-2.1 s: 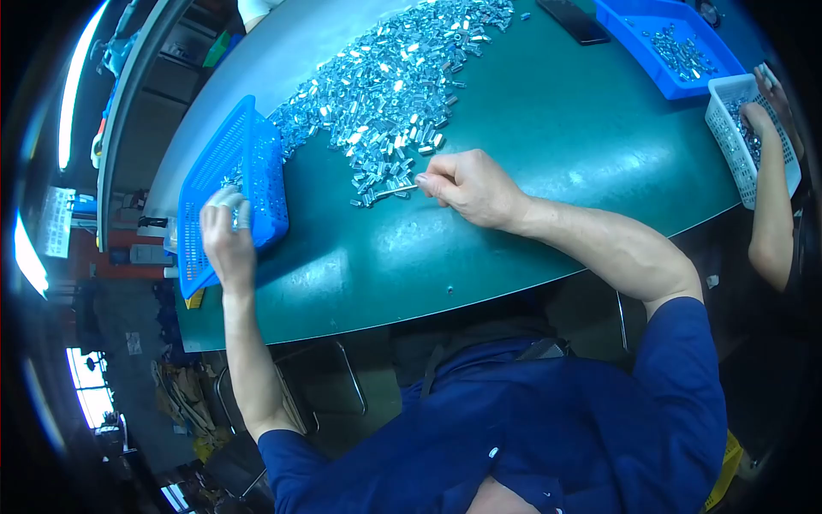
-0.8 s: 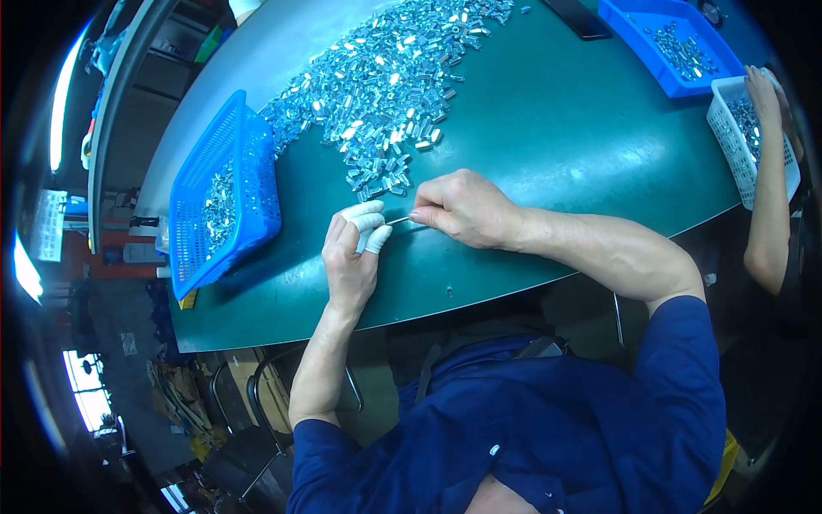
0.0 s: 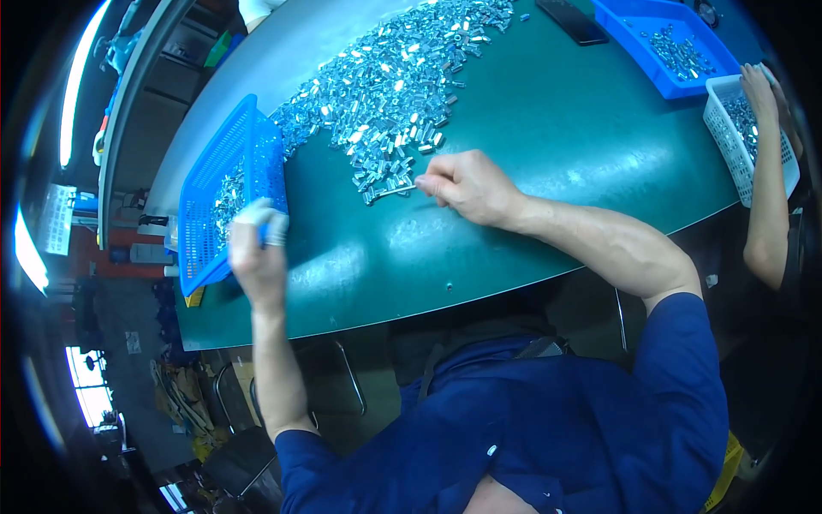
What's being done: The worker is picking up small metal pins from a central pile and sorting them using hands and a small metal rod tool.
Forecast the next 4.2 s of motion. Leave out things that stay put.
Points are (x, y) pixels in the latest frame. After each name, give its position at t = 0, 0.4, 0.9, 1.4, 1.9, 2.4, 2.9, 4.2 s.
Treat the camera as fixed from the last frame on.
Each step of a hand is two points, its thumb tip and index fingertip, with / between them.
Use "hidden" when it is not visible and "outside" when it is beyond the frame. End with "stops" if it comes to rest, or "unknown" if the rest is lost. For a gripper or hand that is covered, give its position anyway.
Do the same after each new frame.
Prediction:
thin metal rod tool: (399, 189) (396, 199) (402, 207) (401, 218) (395, 196) (396, 204) stops
small metal pin: (367, 199) (362, 201) (380, 213) (391, 219) hidden hidden hidden hidden
small metal pin: hidden hidden hidden hidden hidden (361, 213) (385, 219) (375, 217)
left hand: (281, 216)/(273, 213) (359, 209)/(347, 201) (381, 223)/(379, 211) (388, 226)/(385, 214) (295, 202)/(285, 180) (362, 225)/(356, 211) (387, 228)/(383, 216) (379, 226)/(375, 216)
right hand: (418, 181)/(432, 193) (414, 192)/(428, 199) (416, 203)/(425, 201) (410, 212)/(426, 220) (414, 190)/(426, 195) (414, 199)/(424, 198) (414, 205)/(424, 203) (409, 196)/(431, 220)

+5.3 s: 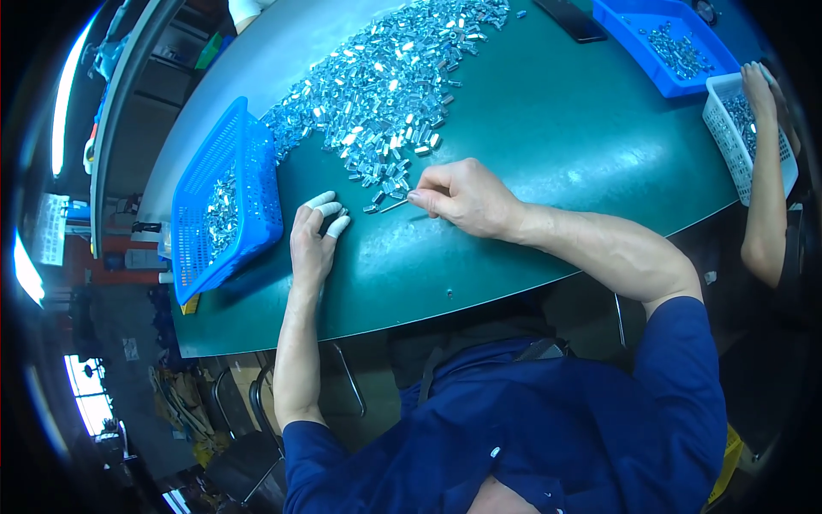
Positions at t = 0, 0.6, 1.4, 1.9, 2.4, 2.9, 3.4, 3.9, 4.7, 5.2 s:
thin metal rod tool: (394, 206) (395, 213) (401, 177) (396, 191) (396, 212) (403, 221) (393, 214) (397, 192) (416, 185) (430, 213)
small metal pin: (343, 212) (375, 218) hidden hidden hidden hidden hidden hidden hidden hidden
small metal pin: (370, 208) (370, 208) (370, 208) (374, 214) (367, 227) (390, 227) hidden hidden hidden hidden
small metal pin: hidden hidden hidden hidden hidden hidden hidden (378, 195) (397, 195) (421, 213)
left hand: (341, 218)/(339, 205) (376, 227)/(371, 213) (272, 217)/(267, 212) (367, 223)/(367, 204) (366, 237)/(362, 224) (391, 236)/(387, 223) (358, 234)/(354, 225) (374, 208)/(366, 189) (390, 199)/(387, 188) (417, 222)/(410, 208)
right hand: (414, 195)/(426, 201) (413, 208)/(423, 210) (420, 166)/(431, 194) (415, 184)/(427, 201) (411, 205)/(424, 214) (412, 211)/(427, 222) (409, 203)/(427, 226) (418, 185)/(433, 203) (435, 175)/(436, 185) (432, 208)/(447, 221)

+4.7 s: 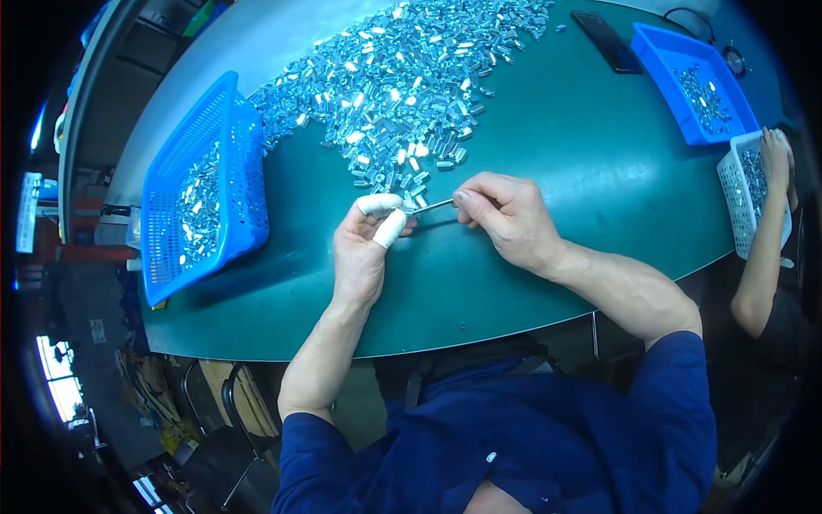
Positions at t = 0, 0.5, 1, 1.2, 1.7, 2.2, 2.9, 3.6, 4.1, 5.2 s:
thin metal rod tool: (434, 206) (445, 236) (450, 230) (452, 230) (448, 222) (450, 174) (435, 201) (421, 215) (428, 235) (428, 229)
small metal pin: (407, 211) (436, 236) (441, 232) (444, 232) (439, 223) hidden hidden hidden hidden hidden
small metal pin: hidden hidden hidden hidden hidden hidden (392, 214) (400, 219) (416, 235) (418, 230)
left hand: (400, 216)/(396, 201) (430, 245)/(423, 228) (436, 243)/(434, 222) (441, 244)/(443, 231) (439, 236)/(439, 223) (285, 223)/(277, 214) (380, 228)/(386, 208) (402, 232)/(397, 217) (417, 245)/(412, 228) (420, 238)/(413, 223)
right hand: (458, 198)/(456, 206) (451, 234)/(463, 246) (461, 232)/(462, 222) (463, 232)/(463, 221) (459, 219)/(466, 222) (474, 163)/(477, 195) (454, 185)/(463, 209) (442, 210)/(448, 205) (433, 229)/(452, 228) (435, 227)/(448, 227)

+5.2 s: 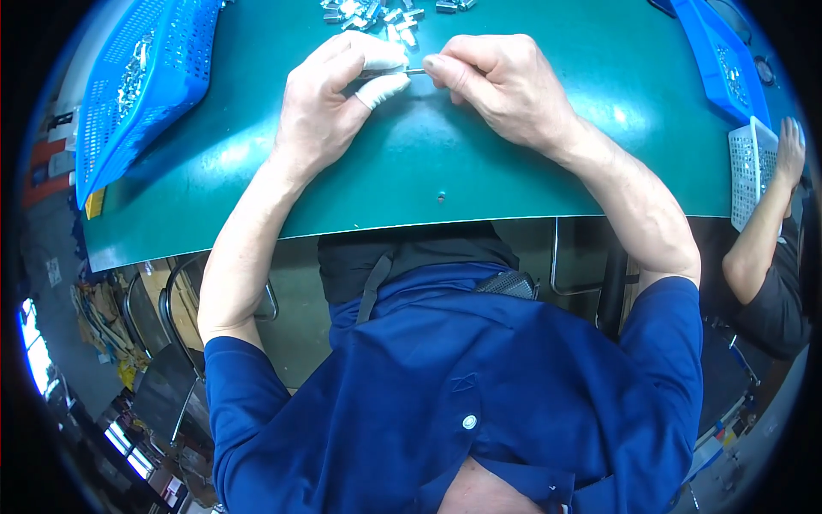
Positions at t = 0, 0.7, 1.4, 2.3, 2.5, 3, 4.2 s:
thin metal rod tool: (416, 72) (441, 29) (413, 72) (437, 20) (436, 28) (414, 44) (408, 77)
small metal pin: hidden hidden hidden hidden hidden (365, 47) (397, 74)
left hand: (402, 83)/(398, 63) (257, 49)/(254, 15) (379, 90)/(378, 73) (148, 69)/(139, 61) (229, 37)/(224, 14) (354, 59)/(350, 46) (399, 87)/(397, 66)
right hand: (427, 68)/(441, 77) (466, 21)/(470, 59) (439, 64)/(451, 77) (473, 11)/(470, 50) (468, 18)/(465, 56) (447, 45)/(448, 63) (427, 76)/(441, 94)

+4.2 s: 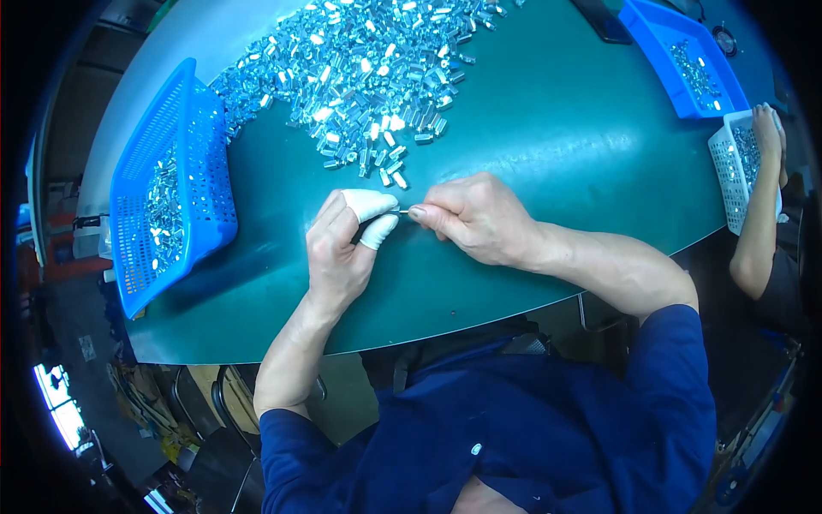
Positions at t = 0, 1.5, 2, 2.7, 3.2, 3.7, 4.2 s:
thin metal rod tool: (402, 212) (398, 184) (402, 188) (406, 200) (404, 208) (407, 212) (393, 185)
small metal pin: hidden (330, 164) (374, 196) (385, 210) (395, 210) (395, 214) hidden
left hand: (397, 221)/(391, 205) (330, 178)/(321, 169) (366, 206)/(363, 194) (393, 220)/(386, 202) (398, 221)/(395, 206) (394, 223)/(390, 209) (193, 191)/(178, 169)
right hand: (417, 210)/(433, 219) (423, 177)/(433, 200) (426, 184)/(428, 190) (425, 190)/(424, 198) (410, 210)/(429, 221) (415, 200)/(430, 210) (419, 184)/(430, 195)

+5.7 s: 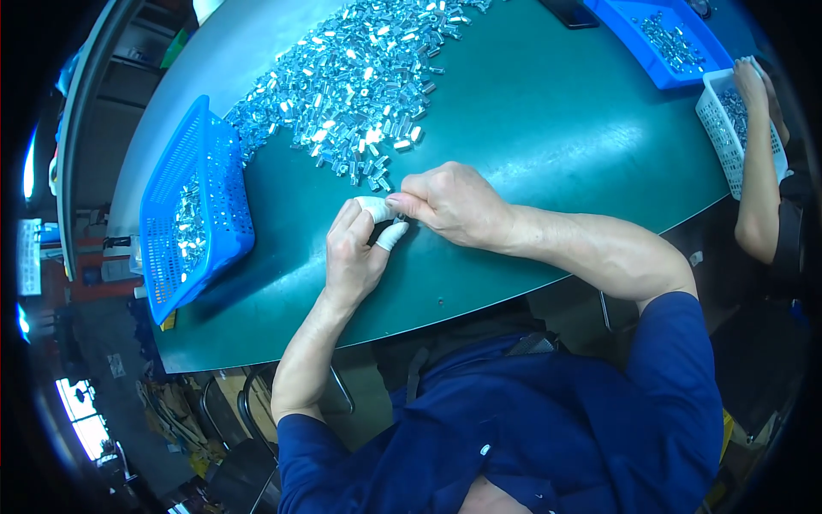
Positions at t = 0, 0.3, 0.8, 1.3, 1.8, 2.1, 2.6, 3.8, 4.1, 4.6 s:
thin metal rod tool: hidden hidden (391, 211) (388, 189) (385, 179) (384, 195) (388, 207) (389, 218) (386, 208) (380, 192)
small metal pin: hidden hidden hidden hidden (333, 180) (362, 204) (372, 210) (385, 220) hidden hidden
left hand: (403, 227)/(394, 212) (397, 229)/(388, 217) (387, 229)/(384, 218) (210, 206)/(200, 197) (322, 191)/(318, 181) (360, 215)/(354, 203) (370, 219)/(365, 208) (387, 228)/(377, 216) (303, 227)/(295, 219) (365, 220)/(347, 216)
right hand: (392, 203)/(413, 206) (402, 221)/(412, 209) (397, 218)/(417, 214) (402, 170)/(423, 194) (406, 171)/(420, 186) (405, 186)/(414, 189) (404, 202)/(422, 206) (394, 216)/(411, 217) (400, 178)/(421, 209) (399, 185)/(413, 195)

